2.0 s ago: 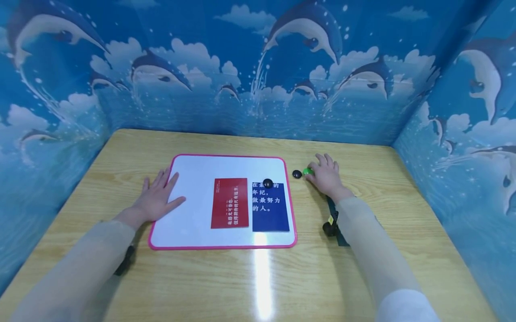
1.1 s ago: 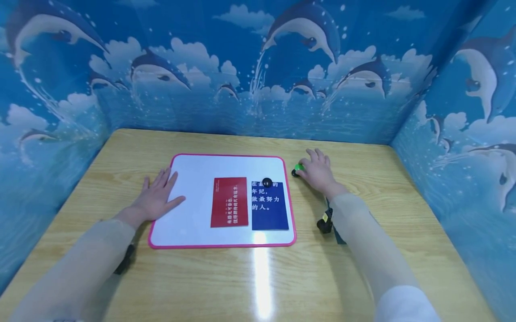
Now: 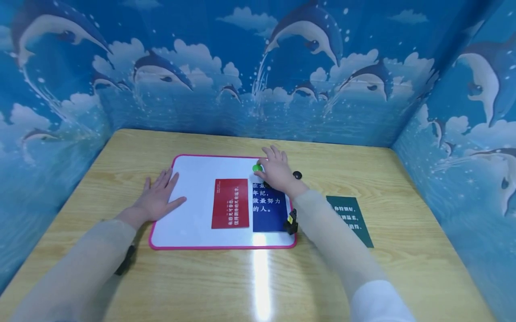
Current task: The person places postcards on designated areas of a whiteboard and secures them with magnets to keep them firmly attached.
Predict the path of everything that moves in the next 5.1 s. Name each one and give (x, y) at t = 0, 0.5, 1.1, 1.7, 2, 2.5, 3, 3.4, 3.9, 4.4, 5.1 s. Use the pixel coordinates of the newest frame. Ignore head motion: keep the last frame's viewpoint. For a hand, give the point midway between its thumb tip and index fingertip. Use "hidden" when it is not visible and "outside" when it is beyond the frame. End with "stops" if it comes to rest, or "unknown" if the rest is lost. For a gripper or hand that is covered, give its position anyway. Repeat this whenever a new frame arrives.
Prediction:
green round magnet: (257, 168) (240, 173) (231, 178) (230, 181) stops
right hand: (256, 170) (238, 174) (228, 178) (228, 181) (229, 182) (230, 182) (229, 183) (229, 180) (232, 176) (248, 174) (286, 172)

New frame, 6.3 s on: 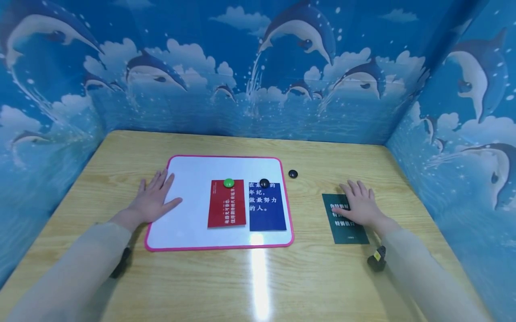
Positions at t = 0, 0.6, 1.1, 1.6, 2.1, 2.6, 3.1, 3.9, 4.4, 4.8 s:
dark green postcard: (345, 218) (346, 217) (345, 214) (343, 211) (341, 211) (338, 210) (339, 208) (338, 207) (334, 203) (334, 202)
right hand: (336, 197) (335, 202) (335, 201) (336, 201) (337, 199) (337, 197) (344, 204) (351, 203) (348, 194) (350, 190)

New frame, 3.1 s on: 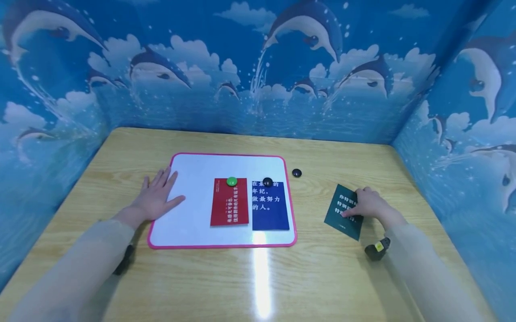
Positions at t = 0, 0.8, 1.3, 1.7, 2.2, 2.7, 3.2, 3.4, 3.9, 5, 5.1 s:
dark green postcard: (345, 211) (346, 211) (341, 207) (341, 206) (340, 205) (340, 203) (338, 201) (335, 198) (320, 190) (276, 184) (271, 184)
right hand: (348, 205) (356, 203) (353, 195) (355, 190) (358, 188) (358, 184) (358, 182) (355, 179) (342, 169) (297, 160) (291, 159)

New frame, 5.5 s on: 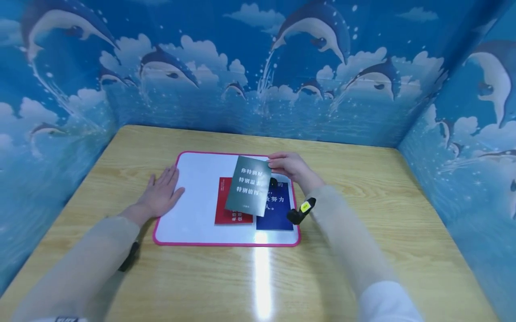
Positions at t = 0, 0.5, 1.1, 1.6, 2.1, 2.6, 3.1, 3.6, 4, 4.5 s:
dark green postcard: (248, 186) (225, 190) (212, 194) (204, 194) (199, 195) (197, 195) stops
right hand: (268, 160) (244, 162) (228, 167) (221, 168) (214, 170) (210, 169) (200, 182) (197, 198) unknown

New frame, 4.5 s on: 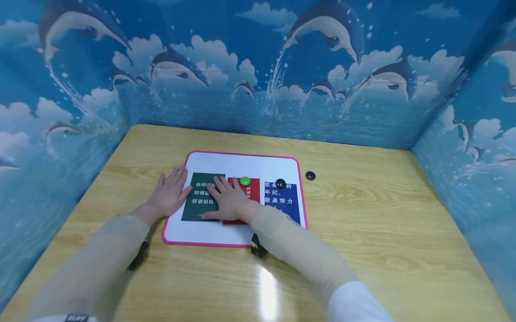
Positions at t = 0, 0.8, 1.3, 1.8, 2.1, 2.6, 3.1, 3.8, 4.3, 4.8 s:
black round magnet: (310, 175) (310, 175) (310, 175) (310, 175) (310, 175) (310, 175) (311, 175) (311, 174) (306, 167) (286, 160)
right hand: (202, 200) (250, 172) (290, 162) (307, 167) (311, 168) (311, 172) (310, 175) (311, 174) (304, 168) (285, 161)

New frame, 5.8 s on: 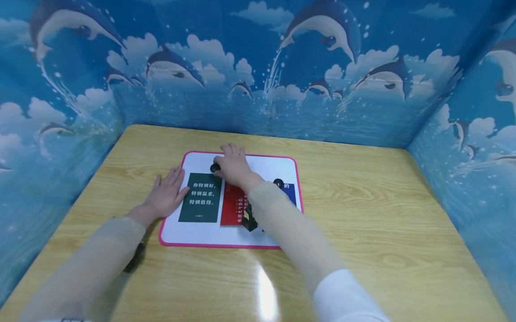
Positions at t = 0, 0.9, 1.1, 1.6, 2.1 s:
black round magnet: (215, 168) (208, 173) (207, 175) (208, 176) hidden

